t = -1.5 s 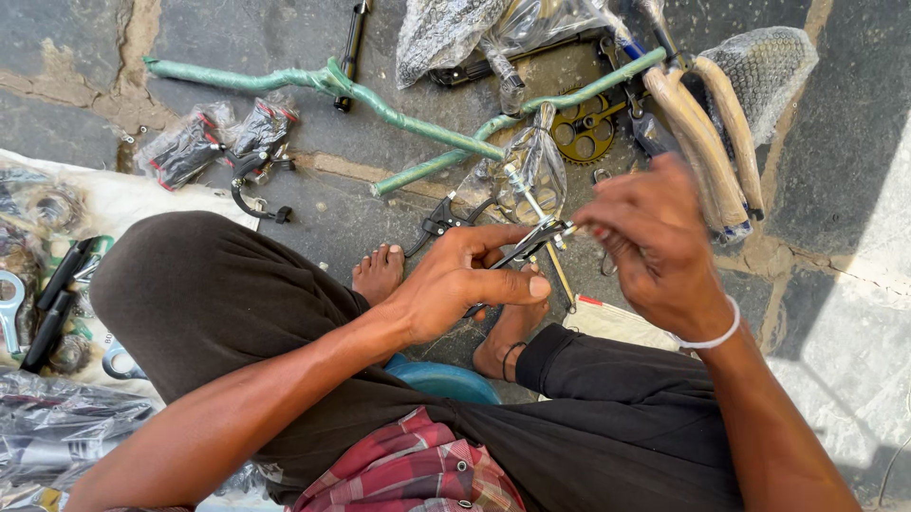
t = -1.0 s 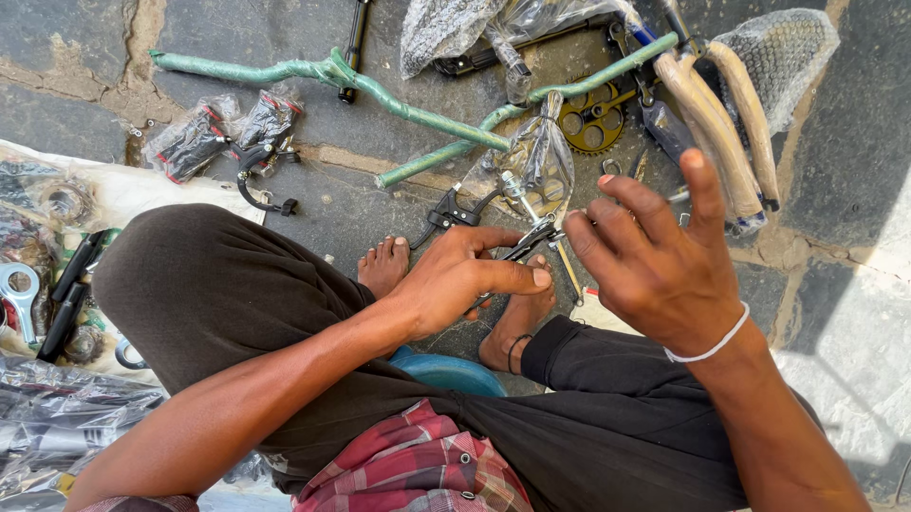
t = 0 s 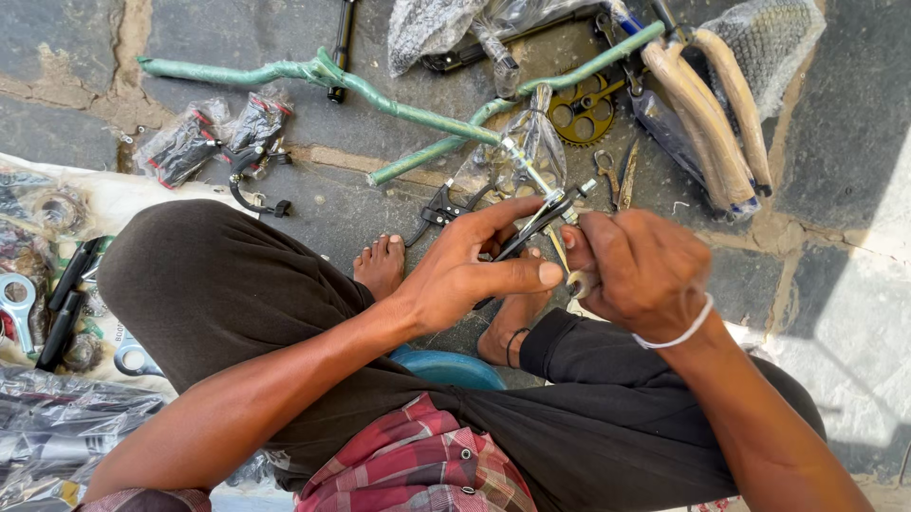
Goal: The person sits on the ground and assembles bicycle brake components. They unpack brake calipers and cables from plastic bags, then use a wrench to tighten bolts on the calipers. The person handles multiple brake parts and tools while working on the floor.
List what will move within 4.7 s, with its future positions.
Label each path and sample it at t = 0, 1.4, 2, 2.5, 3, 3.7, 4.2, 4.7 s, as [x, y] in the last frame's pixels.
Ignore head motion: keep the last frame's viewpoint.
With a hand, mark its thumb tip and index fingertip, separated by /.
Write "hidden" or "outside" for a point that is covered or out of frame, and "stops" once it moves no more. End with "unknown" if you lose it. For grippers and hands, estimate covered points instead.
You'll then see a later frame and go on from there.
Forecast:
black brake caliper with long bolt: [538, 223] [544, 212] [544, 227] [588, 232] [519, 217] [512, 204] [488, 209] [491, 192]
small steel wrench: [584, 284] [592, 197] [579, 218] [708, 168] [602, 195] [545, 216] [560, 223] [550, 240]
left hand: [545, 274]/[543, 201] [566, 275]/[561, 170] [557, 292]/[552, 160] [580, 314]/[583, 181] [525, 182]/[553, 202] [535, 225]/[535, 161] [488, 190]/[514, 172] [535, 220]/[535, 184]
right hand: [561, 233]/[585, 221] [605, 207]/[572, 229] [615, 215]/[581, 253] [690, 174]/[639, 196] [593, 211]/[587, 192] [547, 232]/[537, 235] [574, 239]/[555, 234] [545, 259]/[544, 249]

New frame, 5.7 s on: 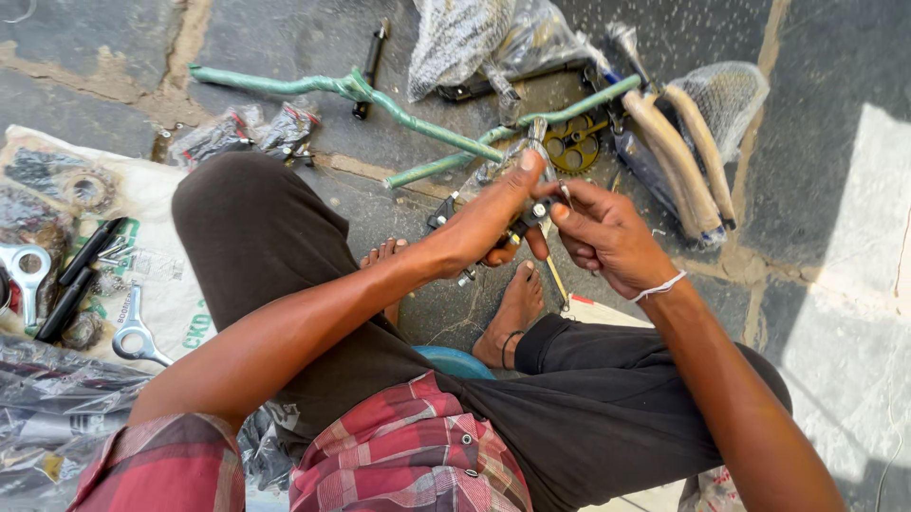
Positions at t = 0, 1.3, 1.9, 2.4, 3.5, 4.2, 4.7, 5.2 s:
black brake caliper with long bolt: [521, 222] [459, 427] [454, 413] [459, 414] [456, 421] [457, 430] stops
small steel wrench: [561, 199] [484, 418] [494, 441] [490, 416] [472, 406] [479, 415] [504, 416] [490, 426]
left hand: [523, 156]/[559, 181] [453, 372]/[474, 403] [439, 367]/[466, 394] [445, 371]/[471, 398] [444, 378]/[471, 401] [447, 385]/[475, 412] stops
right hand: [563, 211]/[546, 202] [478, 426]/[475, 410] [498, 453]/[492, 437] [486, 439]/[489, 416] [467, 421]/[480, 414] [505, 415]/[484, 395] [535, 416]/[522, 406] [505, 436]/[504, 430]

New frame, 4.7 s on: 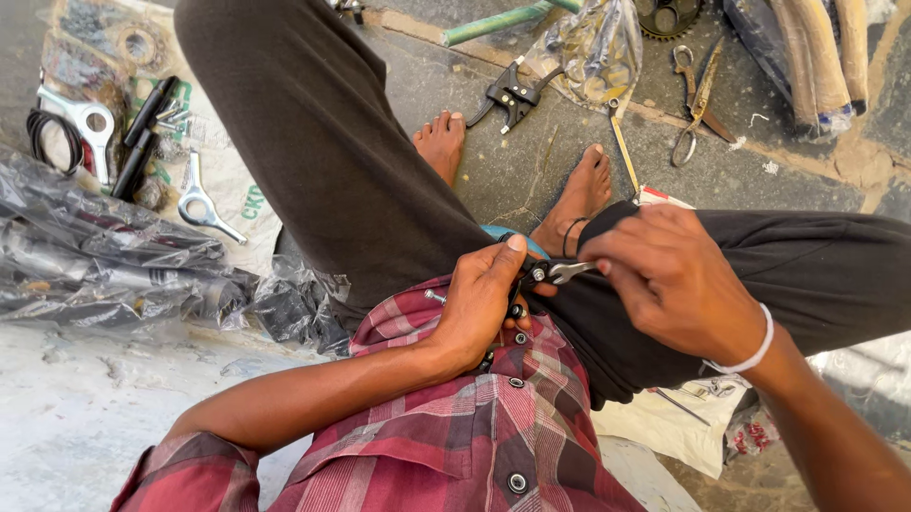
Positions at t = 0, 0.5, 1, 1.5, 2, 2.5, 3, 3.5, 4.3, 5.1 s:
black brake caliper with long bolt: [522, 286] [521, 287] [522, 285] [521, 286] [518, 283] [524, 283] [521, 276] [519, 283] [511, 273] [519, 267]
small steel wrench: [574, 269] [554, 284] [564, 265] [575, 270] [554, 269] [563, 264] [557, 276] [549, 268] [532, 267] [548, 266]
left hand: [514, 238]/[540, 271] [512, 239]/[539, 271] [516, 239]/[542, 273] [511, 236]/[537, 270] [507, 233]/[536, 261] [516, 233]/[542, 267] [506, 233]/[532, 259] [514, 228]/[538, 260] [501, 223]/[523, 244] [496, 272]/[496, 239]
right hand: [610, 270]/[597, 257] [571, 294]/[570, 290] [586, 269]/[581, 257] [600, 278]/[598, 272] [574, 274]/[580, 267] [584, 274]/[595, 261] [564, 281]/[565, 289] [562, 275]/[579, 265] [545, 271]/[536, 294] [536, 283]/[526, 277]

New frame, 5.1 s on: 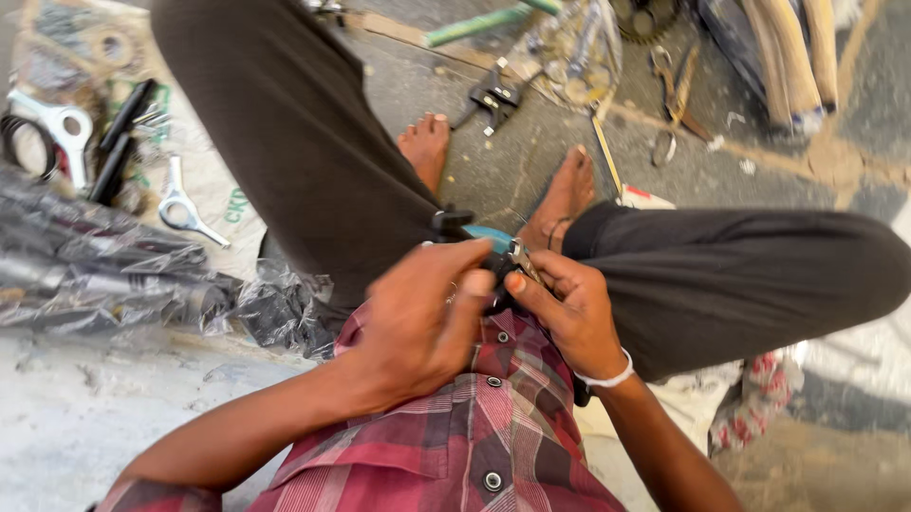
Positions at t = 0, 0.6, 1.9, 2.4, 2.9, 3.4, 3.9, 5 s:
small steel wrench: [528, 265] [520, 281] [503, 250] [522, 243] [526, 242] [507, 240] [533, 231] [539, 252]
left hand: [473, 271]/[473, 238] [497, 225]/[506, 263] [482, 209]/[506, 250] [459, 207]/[495, 216] [466, 200]/[511, 222] [466, 207]/[513, 229] [468, 210]/[519, 234] [470, 216]/[517, 241]
right hand: [516, 282]/[508, 276] [531, 295]/[511, 314] [508, 266]/[509, 248] [511, 250]/[520, 234] [512, 249]/[521, 232] [503, 249]/[520, 249] [569, 240]/[541, 221] [567, 255]/[563, 240]

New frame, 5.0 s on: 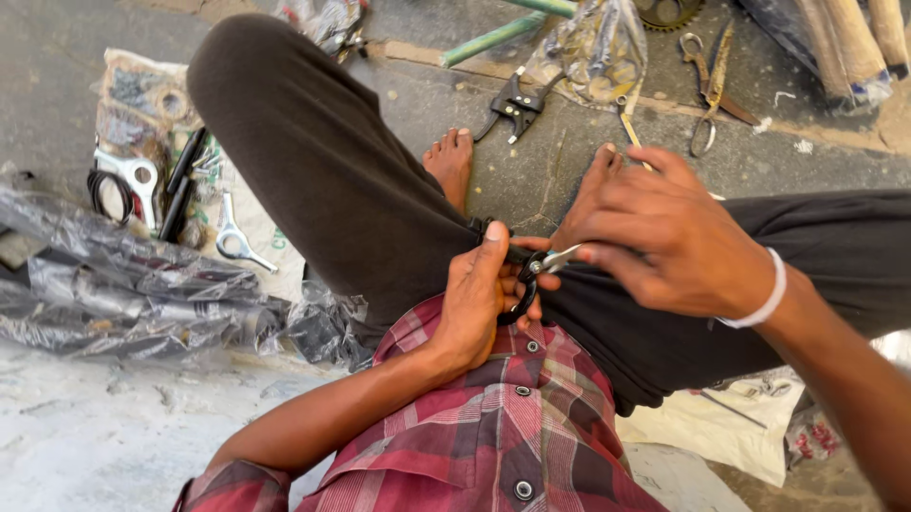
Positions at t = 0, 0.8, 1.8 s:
small steel wrench: [562, 257] [569, 258] [535, 265]
right hand: [591, 259]/[586, 244] [585, 263]/[592, 247] [536, 267]/[557, 268]

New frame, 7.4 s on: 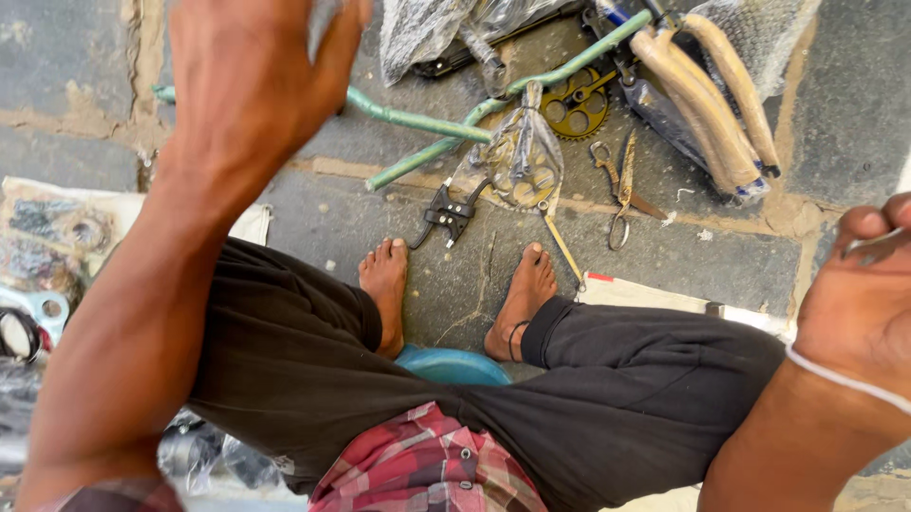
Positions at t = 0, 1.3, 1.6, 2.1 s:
small steel wrench: [875, 242] hidden [815, 207] [544, 229]
printed clear plastic bag of brake parts: [520, 14] outside [592, 59] [469, 246]
right hand: [878, 240]/[850, 214] [821, 239]/[796, 220] [775, 212]/[741, 210] [522, 243]/[521, 263]

